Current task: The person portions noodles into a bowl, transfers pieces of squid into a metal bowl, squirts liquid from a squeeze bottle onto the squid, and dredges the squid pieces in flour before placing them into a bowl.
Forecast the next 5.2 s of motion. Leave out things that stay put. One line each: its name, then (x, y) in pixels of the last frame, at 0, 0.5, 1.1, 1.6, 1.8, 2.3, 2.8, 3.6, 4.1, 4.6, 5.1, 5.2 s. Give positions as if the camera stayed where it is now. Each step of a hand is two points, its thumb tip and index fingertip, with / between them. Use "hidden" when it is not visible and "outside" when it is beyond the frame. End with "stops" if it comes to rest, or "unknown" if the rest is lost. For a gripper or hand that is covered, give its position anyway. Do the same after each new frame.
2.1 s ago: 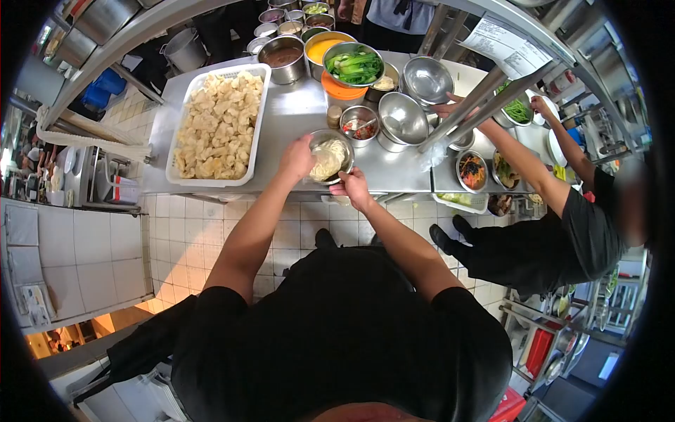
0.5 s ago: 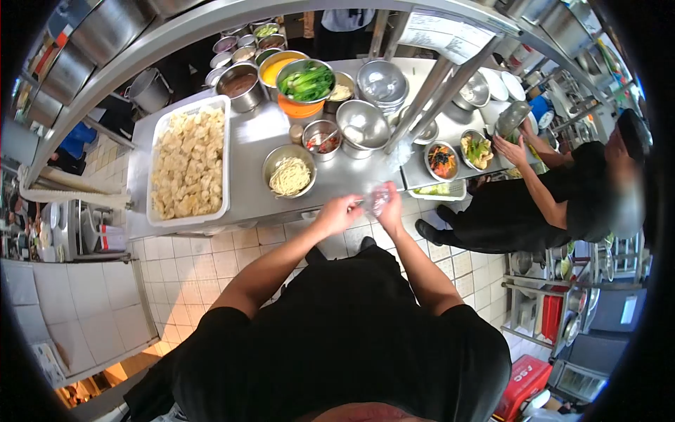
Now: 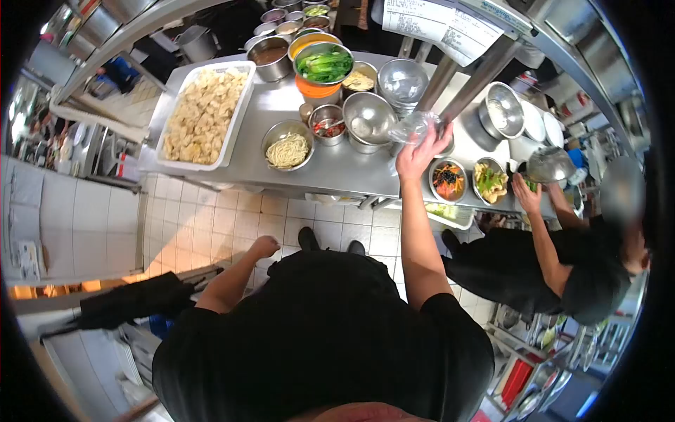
clear plastic bag: (415, 129) (429, 128) (406, 147) (406, 159) (406, 159) hidden hidden hidden hidden hidden hidden hidden
small steel bowl of squid: hidden hidden hidden hidden hidden hidden (531, 416) (534, 413) (556, 408) stops
left hand: (277, 250)/(274, 247) (270, 299)/(272, 296) (276, 294)/(275, 294) (274, 288)/(274, 286) (288, 301)/(287, 303) (383, 331)/(378, 330) (465, 363)/(462, 362) (535, 400)/(536, 395) (556, 396)/(556, 395) (554, 392)/(554, 392) stops
right hand: (424, 135)/(436, 123) (433, 140)/(449, 124) (400, 153)/(409, 140) (409, 312)/(414, 306) (409, 386)/(407, 386) (417, 421)/(415, 419) (461, 419)/(459, 417) (525, 413)/(524, 414) (532, 411)/(537, 407) (534, 410)/(539, 406) (527, 406)/(533, 401) (529, 407)/(534, 402)

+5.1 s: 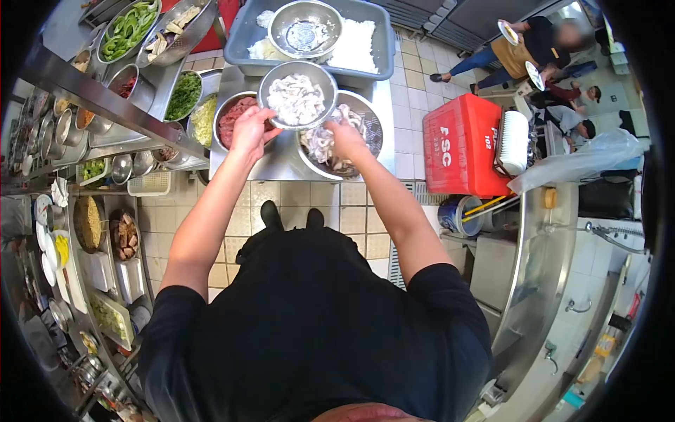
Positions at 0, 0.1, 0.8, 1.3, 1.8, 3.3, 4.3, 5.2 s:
small steel bowl of squid: (297, 95) (299, 101) (277, 113) (277, 111) (297, 112) (300, 101) (328, 118) (337, 122)
handful of raw squid: (329, 139) (329, 135) (359, 98) (382, 68) (292, 114) (328, 42) (328, 112) (347, 84)
left hand: (272, 110)/(268, 112) (272, 116)/(268, 118) (262, 122)/(257, 126) (264, 117)/(259, 122) (276, 120)/(272, 124) (287, 101)/(278, 106) (306, 114)/(294, 119) (311, 123)/(305, 128)
right hand: (337, 150)/(330, 125) (343, 136)/(335, 119) (395, 73)/(386, 57) (423, 59)/(414, 35) (306, 127)/(296, 96) (344, 42)/(314, 9) (329, 107)/(322, 95) (357, 81)/(351, 69)

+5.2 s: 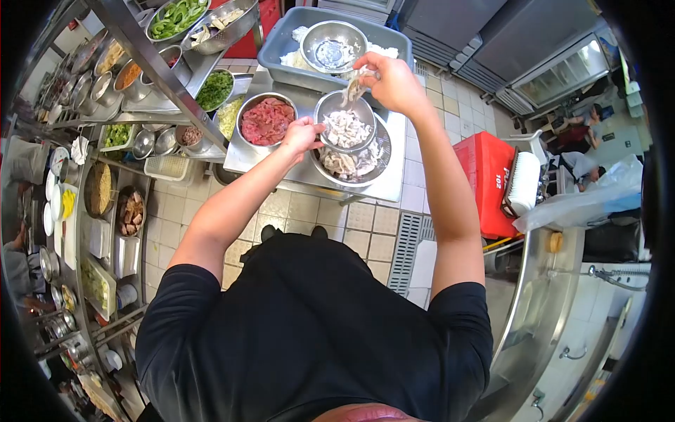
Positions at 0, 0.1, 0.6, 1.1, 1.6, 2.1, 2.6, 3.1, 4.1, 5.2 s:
medium steel mixing bowl: hidden hidden hidden hidden hidden hidden hidden hidden (43, 304) (93, 245)
handful of raw squid: (356, 87) (355, 103) hidden hidden hidden hidden hidden hidden hidden hidden
left hand: (324, 126)/(318, 128) (327, 127)/(321, 129) (266, 172)/(276, 167) (121, 201)/(122, 200) (100, 265)/(101, 264) (60, 187)/(57, 184) (40, 227)/(40, 229) (52, 315)/(53, 315) (37, 308)/(41, 311) (85, 244)/(86, 242)
right hand: (365, 84)/(361, 75) (360, 98)/(357, 87) (349, 127)/(347, 115) (368, 124)/(373, 119) (217, 157)/(221, 149) (115, 188)/(119, 182) (114, 190)/(118, 186) (89, 234)/(93, 231) (42, 290)/(48, 302) (156, 270)/(162, 271)

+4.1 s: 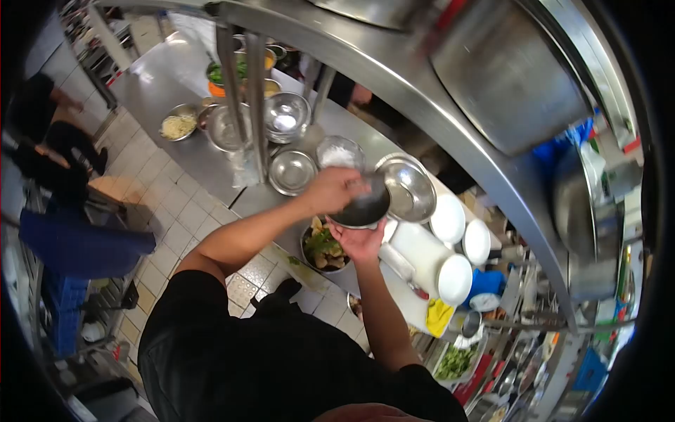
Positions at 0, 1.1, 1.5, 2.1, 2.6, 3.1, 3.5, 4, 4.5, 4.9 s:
medium steel mixing bowl: (359, 199) outside outside outside outside outside outside stops
left hand: (365, 185)/(352, 184) (378, 414)/(379, 414) outside outside outside outside outside stops
right hand: (385, 211)/(352, 200) outside outside outside unknown

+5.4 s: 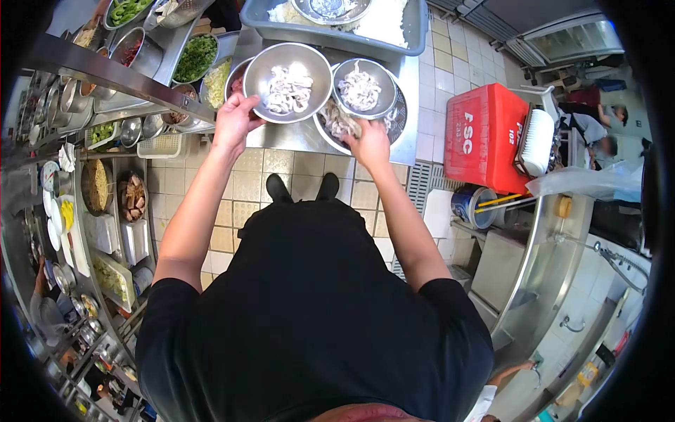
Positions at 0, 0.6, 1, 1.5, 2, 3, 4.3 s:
small steel bowl of squid: (363, 88) (363, 88) (363, 88) (363, 88) (363, 88) (363, 88) (288, 75)
medium steel mixing bowl: (288, 83) (297, 91) (309, 90) (310, 81) (286, 65) (296, 70) (237, 29)
handful of white squid pieces: (288, 90) (293, 96) (302, 96) hidden hidden hidden hidden
bunch of squid tentacles: (348, 127) (378, 111) (373, 39) (298, 77) (289, 69) (295, 74) hidden
bunch of squid tentacles: hidden hidden hidden hidden (332, 128) (378, 65) (245, 36)
left hand: (256, 96)/(250, 105) (268, 97)/(260, 106) (283, 92)/(274, 101) (281, 85)/(274, 91) (255, 77)/(250, 85) (266, 78)/(261, 86) (198, 56)/(198, 60)
right hand: (351, 137)/(358, 123) (386, 115)/(389, 107) (408, 20)/(402, 5) (326, 56)/(318, 42) (349, 132)/(332, 121) (387, 64)/(382, 49) (323, 77)/(320, 75)

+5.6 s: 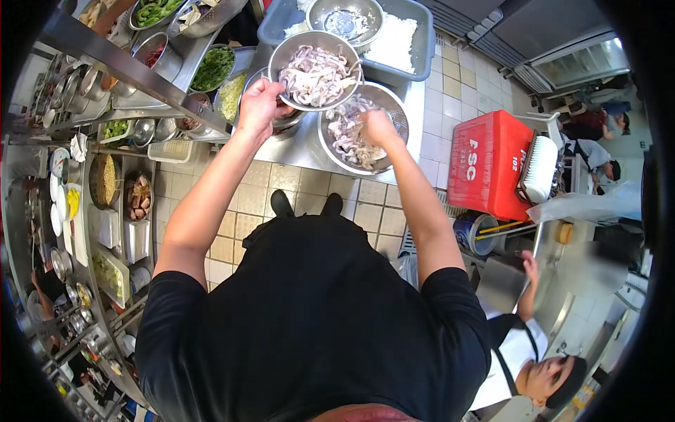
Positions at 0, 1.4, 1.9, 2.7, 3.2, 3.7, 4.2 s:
medium steel mixing bowl: (314, 71) (332, 81) (315, 80) (313, 85) (326, 89) (240, 136) (101, 214)
bunch of squid tentacles: (361, 129) (359, 24) (317, 80) hidden hidden hidden hidden
bunch of squid tentacles: hidden hidden hidden (373, 102) outside (242, 137) (101, 214)
left hand: (282, 84)/(277, 91) (302, 87)/(295, 95) (282, 94)/(275, 100) (281, 97)/(275, 105) (295, 103)/(290, 111) (215, 155)/(214, 163) (106, 231)/(107, 234)
right hand: (368, 129)/(360, 118) (373, 26)/(364, 9) (381, 106)/(379, 91) (380, 104)/(380, 94) outside (278, 88)/(279, 87) (136, 195)/(137, 221)

